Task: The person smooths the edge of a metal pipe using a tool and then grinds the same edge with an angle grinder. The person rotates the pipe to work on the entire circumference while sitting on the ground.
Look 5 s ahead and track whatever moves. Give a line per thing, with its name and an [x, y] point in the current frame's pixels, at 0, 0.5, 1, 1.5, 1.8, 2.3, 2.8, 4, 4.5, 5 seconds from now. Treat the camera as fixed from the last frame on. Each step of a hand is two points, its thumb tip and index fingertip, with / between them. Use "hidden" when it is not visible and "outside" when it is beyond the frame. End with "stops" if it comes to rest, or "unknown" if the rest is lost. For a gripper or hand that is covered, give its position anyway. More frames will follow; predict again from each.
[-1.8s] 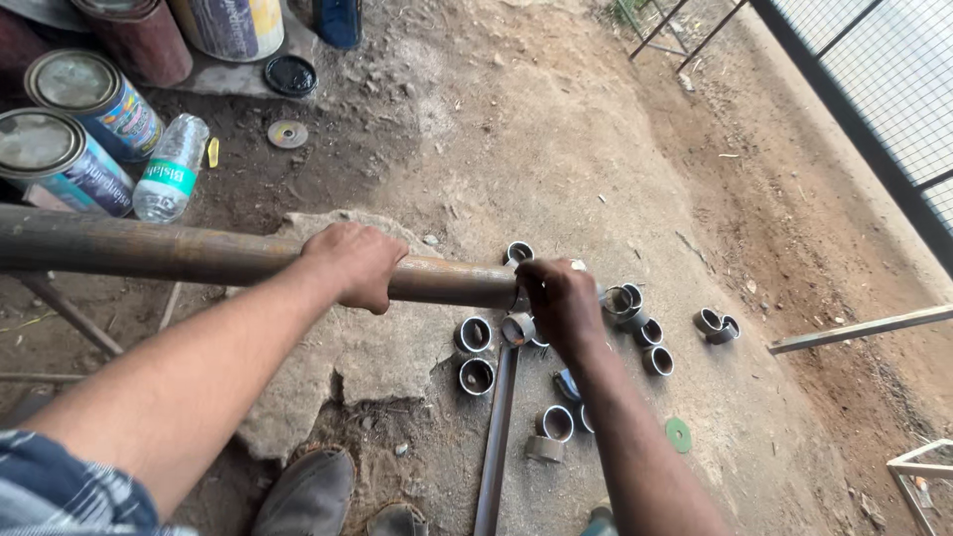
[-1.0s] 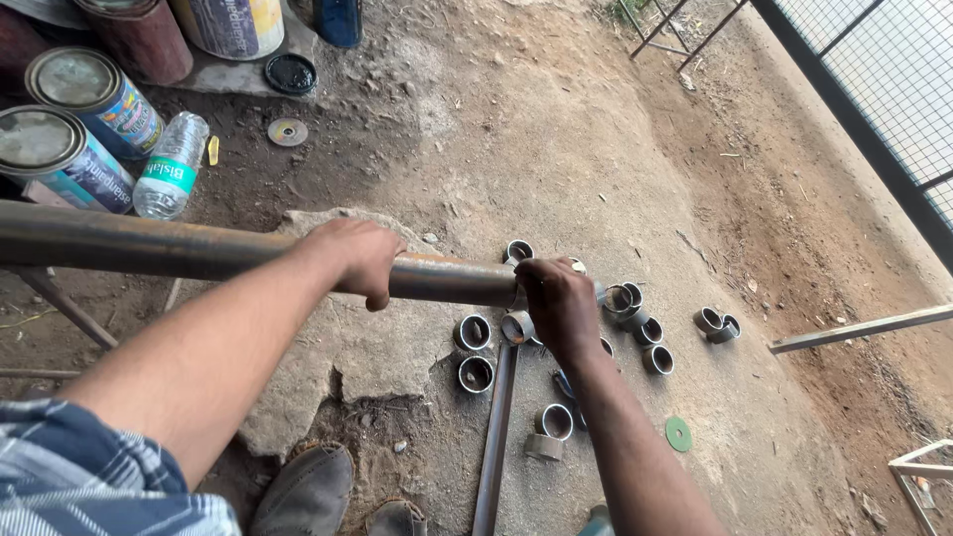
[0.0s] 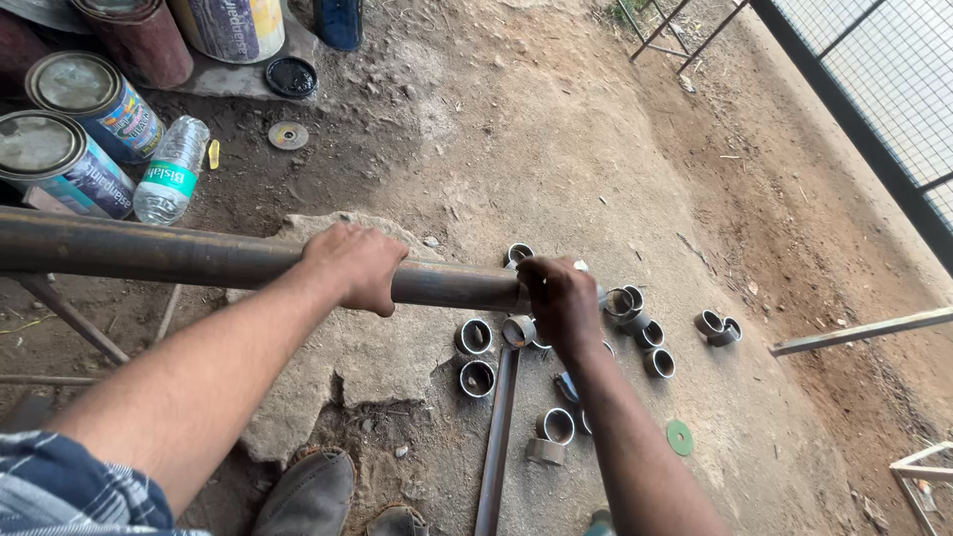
long steel pipe: [256, 262] [258, 270] [250, 266] [266, 271] [260, 269] [264, 269] [265, 272] [289, 272] stops
small white chalk piece: [523, 274] [567, 272] [490, 367] [424, 448] stops
short steel ring: [524, 293] [530, 301] [528, 296] [529, 300] [525, 295] [568, 377] [555, 389] stops
right hand: [523, 270]/[517, 269] [545, 267]/[540, 259] [445, 459]/[447, 449] [514, 336]/[527, 255] [522, 311]/[513, 273] [555, 391]/[564, 336] [596, 409]/[611, 333] outside outside/[394, 533] outside

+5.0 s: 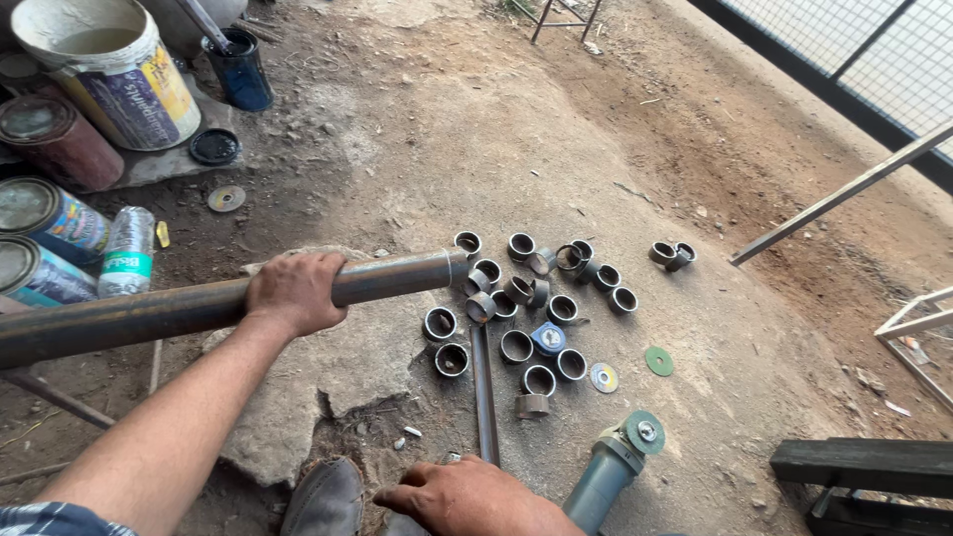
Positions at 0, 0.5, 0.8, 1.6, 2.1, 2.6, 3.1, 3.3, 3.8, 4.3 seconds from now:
long steel pipe: [229, 304] [245, 302] [244, 300] [247, 303] [248, 300] [263, 293] [277, 287] [266, 276] [213, 299] [78, 401]
angle grinder: [603, 481] [603, 481] [603, 481] [603, 481] [603, 481] [603, 481] [591, 492] [592, 481] [614, 455] [504, 386]
left hand: [340, 310]/[336, 272] [340, 308]/[333, 274] [338, 309]/[333, 273] [338, 310]/[333, 267] [336, 307]/[331, 269] [341, 304]/[338, 260] [345, 304]/[340, 263] [344, 305]/[342, 262] [341, 308]/[342, 266] [490, 487]/[448, 403]
right hand: [417, 513]/[374, 493] [426, 511]/[379, 490] [423, 509]/[375, 490] [424, 504]/[377, 487] [420, 500]/[378, 488] [532, 357]/[540, 320] [610, 428]/[633, 447] [597, 444]/[616, 461] [613, 407]/[630, 421] [504, 341]/[502, 339]

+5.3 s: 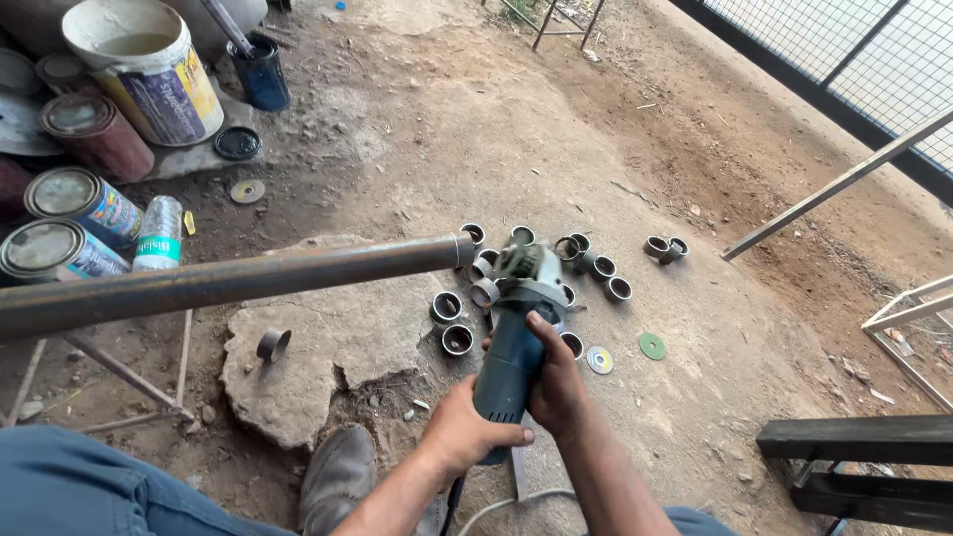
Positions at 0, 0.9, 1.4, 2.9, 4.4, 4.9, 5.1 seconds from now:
long steel pipe: [238, 278] [238, 278] [238, 278] [208, 248] stops
angle grinder: [515, 345] [494, 330] [492, 342] [484, 291] stops
left hand: [525, 436]/[501, 391] [509, 431]/[479, 383] [504, 445]/[469, 398] [264, 286]/[291, 260] stops
right hand: [531, 316]/[498, 324] [531, 308]/[490, 327] [485, 331]/[490, 338] [490, 304]/[502, 303] stops

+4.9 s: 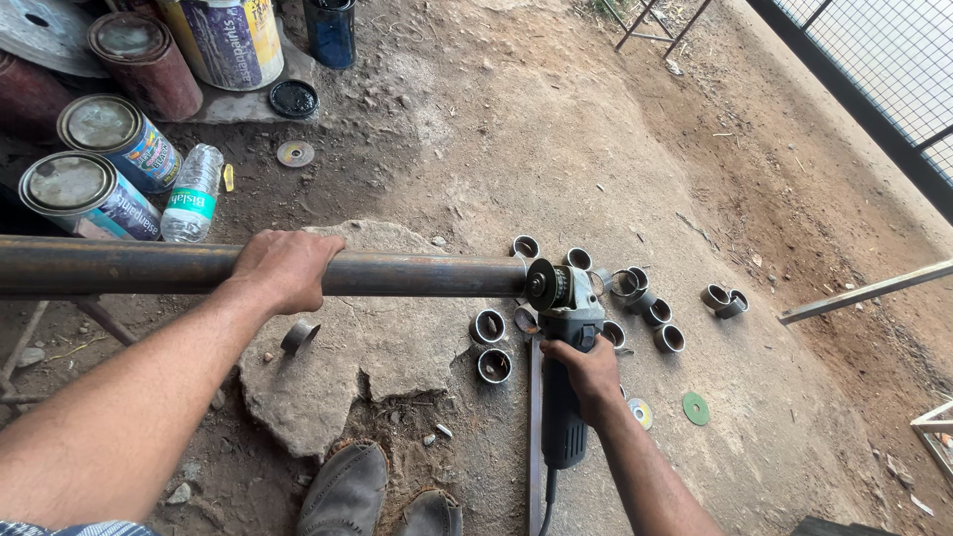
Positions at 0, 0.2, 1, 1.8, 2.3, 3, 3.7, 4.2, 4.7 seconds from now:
long steel pipe: [261, 271] [260, 271] [263, 272] [261, 273] [260, 273] [260, 270] [238, 274] [219, 268] [236, 273]
angle grinder: [566, 360] [566, 360] [563, 361] [563, 364] [561, 364] [563, 363] [600, 344] [585, 368] [572, 371]
left hand: [307, 286]/[334, 260] [307, 285]/[336, 258] [303, 286]/[331, 261] [302, 289]/[332, 258] [302, 287]/[329, 259] [302, 282]/[327, 261] [307, 279]/[323, 252] [301, 323]/[333, 242] [313, 305]/[337, 247]
right hand: [545, 348]/[558, 344] [544, 349]/[559, 344] [543, 350]/[558, 346] [539, 353]/[559, 347] [539, 353]/[560, 348] [539, 353]/[557, 348] [582, 320]/[583, 321] [561, 352]/[568, 349] [551, 349]/[564, 343]

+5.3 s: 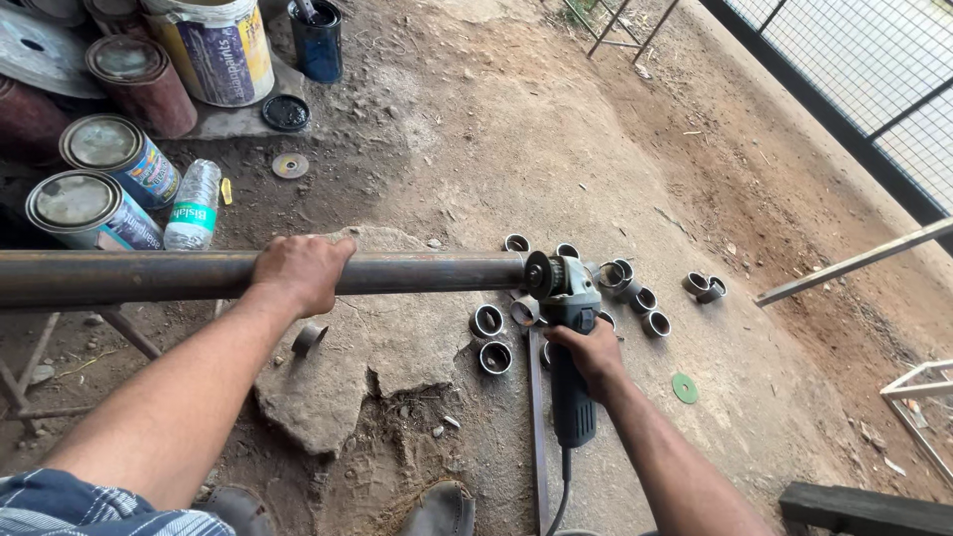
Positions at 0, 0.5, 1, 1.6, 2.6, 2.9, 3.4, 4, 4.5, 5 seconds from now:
long steel pipe: [262, 275] [264, 273] [257, 273] [249, 273] [241, 273] stops
left hand: [317, 278]/[343, 259] [320, 276]/[343, 257] [318, 280]/[337, 260] [319, 278]/[337, 258] [320, 280]/[339, 258] [317, 279]/[340, 258] [319, 283]/[340, 257] [322, 285]/[342, 258] [324, 287]/[343, 258] [322, 302]/[342, 264]

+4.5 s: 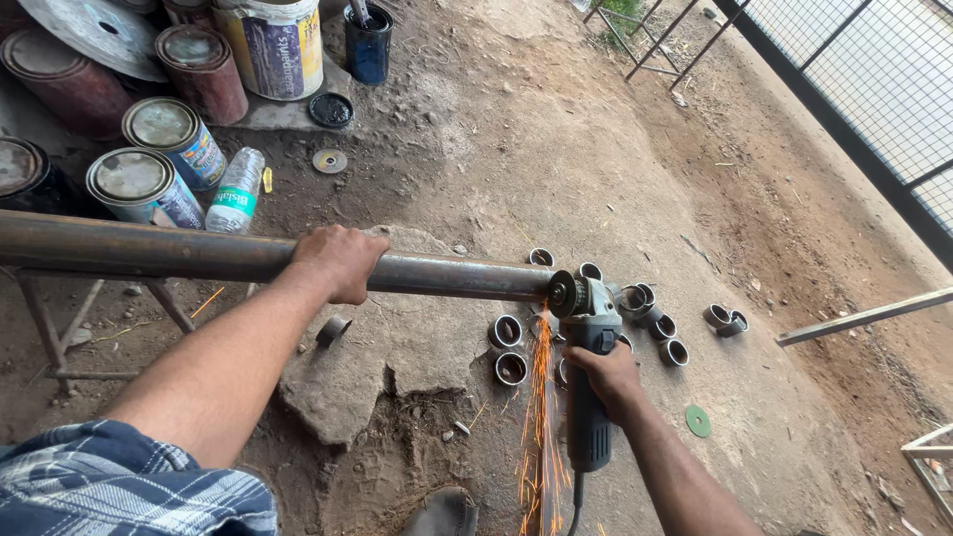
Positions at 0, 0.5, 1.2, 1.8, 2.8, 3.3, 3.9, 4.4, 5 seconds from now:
right hand: [566, 355]/[576, 353] [567, 346]/[573, 346] [564, 348]/[570, 347] [562, 355]/[571, 355] [566, 348]/[575, 348] [569, 340]/[586, 335] [568, 340]/[584, 334] [569, 343]/[586, 336] [566, 346]/[577, 343]

